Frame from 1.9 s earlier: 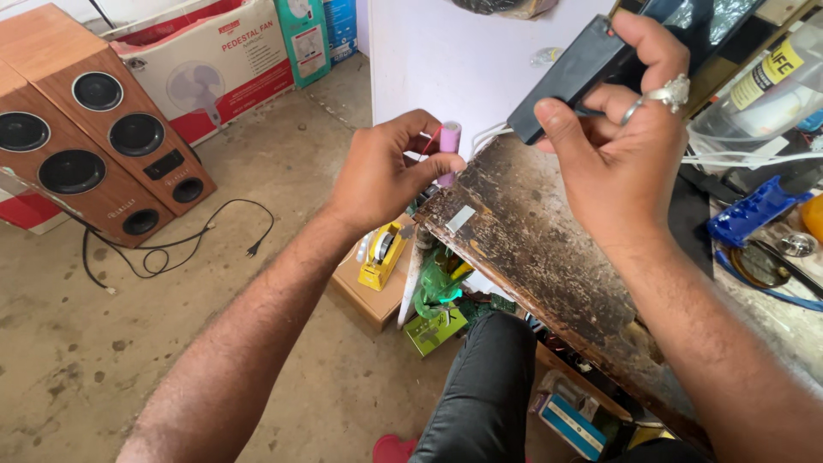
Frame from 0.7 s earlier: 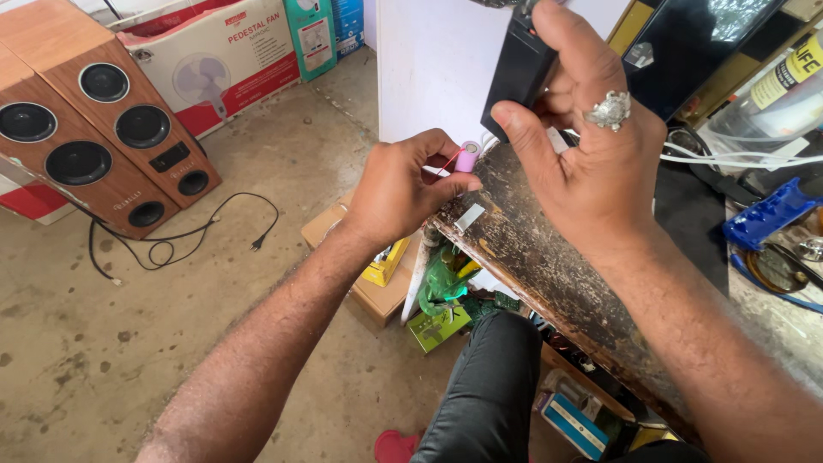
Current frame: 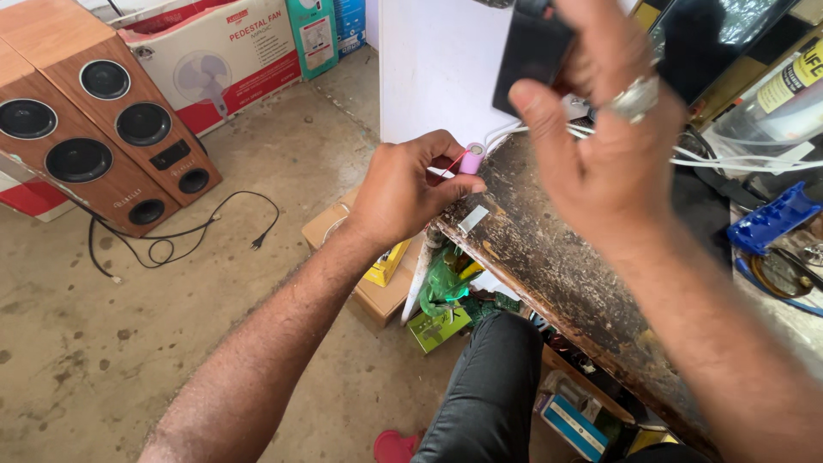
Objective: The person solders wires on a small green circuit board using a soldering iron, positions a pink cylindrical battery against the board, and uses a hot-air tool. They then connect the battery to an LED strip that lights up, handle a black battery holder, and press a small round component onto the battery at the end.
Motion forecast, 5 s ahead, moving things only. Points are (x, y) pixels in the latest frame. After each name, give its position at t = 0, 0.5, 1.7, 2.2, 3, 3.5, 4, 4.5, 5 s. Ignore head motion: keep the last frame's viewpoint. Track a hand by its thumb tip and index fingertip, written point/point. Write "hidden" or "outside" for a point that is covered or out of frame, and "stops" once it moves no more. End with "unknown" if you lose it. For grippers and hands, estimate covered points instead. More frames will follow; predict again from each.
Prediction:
black rectangular battery block: (531, 58) (505, 85) (581, 99) (531, 66) (539, 76) (504, 109) (522, 89) (551, 56) (540, 67)
right hand: (511, 97)/(531, 38) (501, 123)/(521, 56) (567, 137)/(640, 48) (520, 95)/(567, 14) (526, 131)/(567, 51) (507, 131)/(518, 57) (518, 132)/(553, 47) (526, 105)/(584, 19) (523, 110)/(576, 29)

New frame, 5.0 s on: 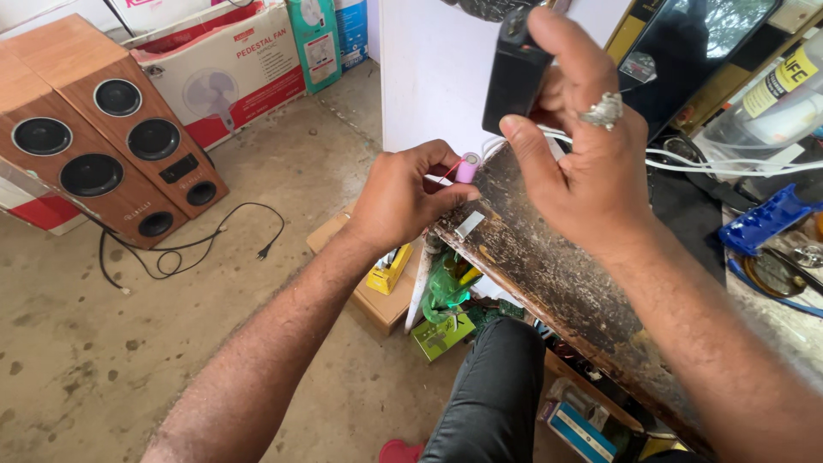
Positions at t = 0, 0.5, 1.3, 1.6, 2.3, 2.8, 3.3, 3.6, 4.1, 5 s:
pink cylindrical battery: (465, 168) (466, 167) (429, 151) (418, 109) (488, 164) (447, 165) (459, 167) (467, 177) stops
black rectangular battery block: (516, 75) (525, 60) (563, 115) (579, 113) (651, 88) (622, 100) (615, 104) (608, 107) (507, 108) (524, 90)
small green circuit board: hidden hidden (431, 185) (443, 162) (497, 120) (462, 143) (465, 133) (470, 135) (467, 121) (474, 136)
LED strip: hidden hidden (387, 225) (406, 207) (468, 167) (503, 144) (507, 144) hidden hidden hidden
left hand: (473, 194)/(459, 173) (473, 193)/(460, 171) (436, 152)/(416, 132) (432, 115)/(406, 89) (500, 163)/(495, 135) (449, 153)/(439, 135) (467, 164)/(449, 136) (481, 183)/(464, 151) (480, 195)/(472, 161) (479, 195)/(472, 158)
right hand: (503, 115)/(544, 38) (492, 118)/(492, 46) (553, 147)/(611, 61) (567, 143)/(636, 68) (630, 117)/(725, 51) (605, 129)/(689, 63) (600, 133)/(681, 62) (593, 136)/(675, 67) (504, 149)/(543, 72) (517, 139)/(564, 46)

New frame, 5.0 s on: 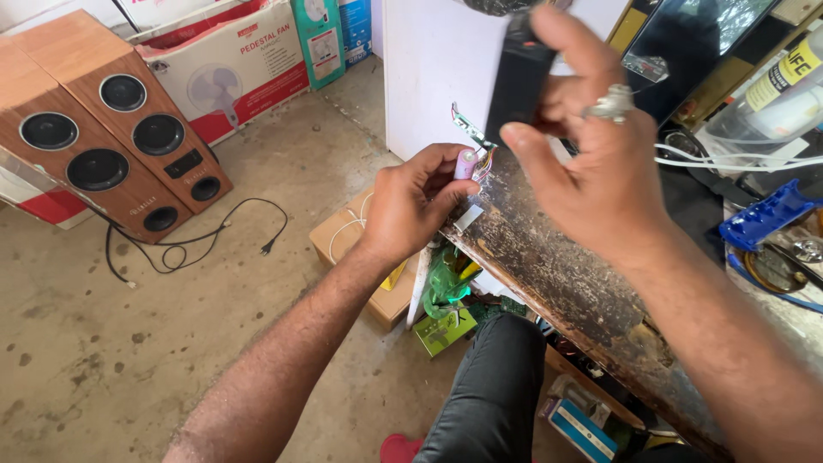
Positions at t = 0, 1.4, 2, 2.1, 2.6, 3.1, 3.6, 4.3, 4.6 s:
pink cylindrical battery: (464, 167) outside outside outside outside outside outside outside outside
black rectangular battery block: (518, 81) outside outside stops
small green circuit board: (469, 129) hidden hidden hidden outside outside outside outside outside
left hand: (475, 187)/(468, 151) outside outside outside outside outside outside outside outside
right hand: (510, 129)/(554, 35) outside outside outside outside outside outside outside outside

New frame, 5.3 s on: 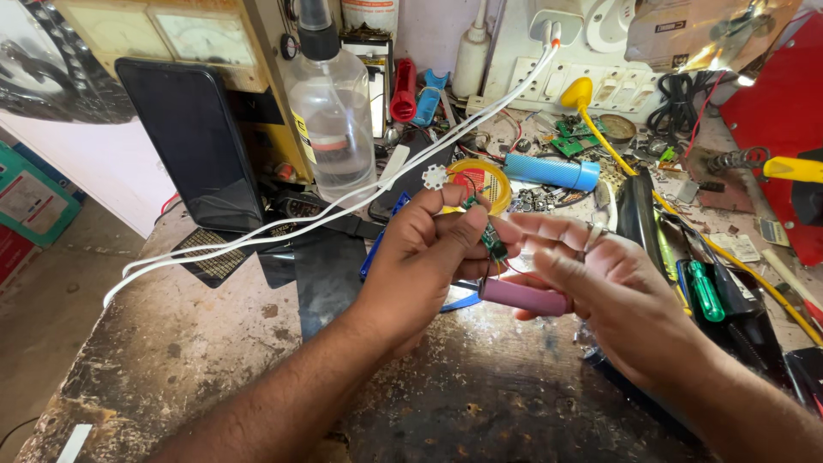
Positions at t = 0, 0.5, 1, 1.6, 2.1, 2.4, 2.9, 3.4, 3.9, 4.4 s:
pink cylindrical battery: (523, 297) (490, 325) (496, 319) (502, 308) (495, 320) (499, 327) (497, 332) (495, 332) (488, 325) (490, 327)
small green circuit board: (486, 230) (501, 237) (499, 254) (500, 249) (507, 258) (511, 270) (510, 280) (509, 280) stops
LED strip: hidden (514, 310) (533, 263) hidden hidden hidden hidden hidden hidden hidden
left hand: (476, 215)/(482, 197) (479, 223)/(500, 209) (497, 256)/(511, 225) (496, 253)/(496, 213) (503, 259)/(514, 227) (513, 281)/(517, 235) (512, 287)/(516, 244) (508, 284)/(515, 237) (501, 273)/(509, 241) (499, 283)/(509, 248)
right hand: (548, 256)/(514, 226) (517, 307)/(486, 266) (540, 267)/(531, 244) (532, 270)/(527, 262) (525, 267)/(524, 251) (527, 267)/(526, 248) (524, 272)/(524, 260) (521, 273)/(520, 259) (526, 274)/(526, 256) (517, 272)/(515, 259)

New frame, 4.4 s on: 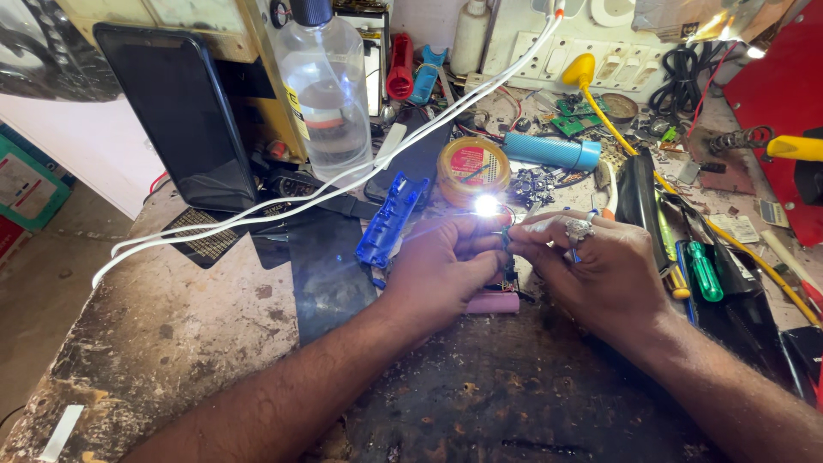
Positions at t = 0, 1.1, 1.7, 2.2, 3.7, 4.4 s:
pink cylindrical battery: (490, 302) (486, 303) (480, 295) (485, 288) (473, 291) (469, 277)
small green circuit board: (507, 250) (506, 248) (504, 227) (503, 208) (474, 229) (460, 216)
LED strip: hidden hidden hidden (534, 253) (563, 212) (556, 209)
left hand: (499, 259)/(509, 225) (501, 257)/(511, 224) (511, 233)/(517, 202) (493, 207)/(509, 166) (475, 221)/(487, 192) (460, 204)/(472, 185)
right hand: (518, 247)/(516, 234) (519, 246)/(519, 239) (540, 237)/(536, 217) (518, 278)/(511, 220) (581, 190)/(579, 168) (583, 201)/(576, 204)

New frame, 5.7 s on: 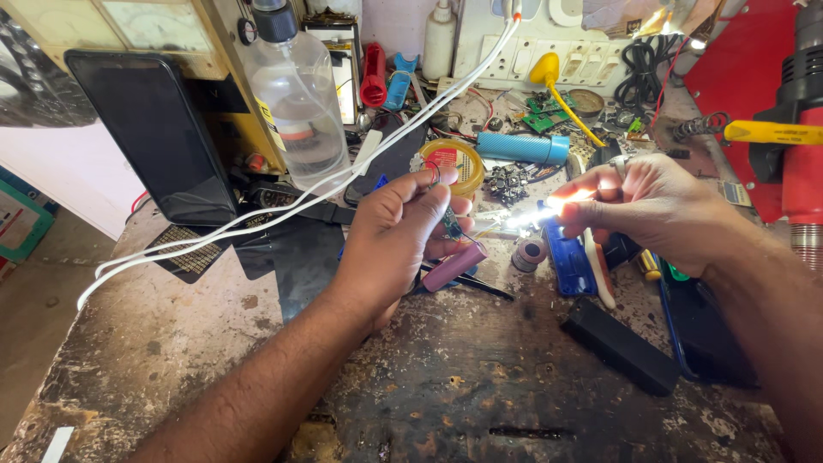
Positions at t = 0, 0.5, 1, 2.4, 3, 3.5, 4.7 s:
pink cylindrical battery: (454, 266) (456, 270) (456, 268) (460, 271) (458, 277) (457, 284) (458, 287)
LED strip: (543, 212) (539, 217) (538, 215) (521, 225) (531, 222) (528, 224) (513, 231)
left hand: (440, 192)/(456, 178) (449, 200)/(461, 181) (444, 187)/(467, 184) (464, 207)/(474, 196) (461, 215)/(467, 195) (473, 230)/(471, 204) (474, 225)/(471, 210)
right hand: (572, 211)/(591, 222) (568, 216)/(563, 216) (567, 214)/(573, 225) (562, 223)/(546, 214) (556, 223)/(550, 211) (552, 225)/(548, 213) (549, 230)/(542, 225)

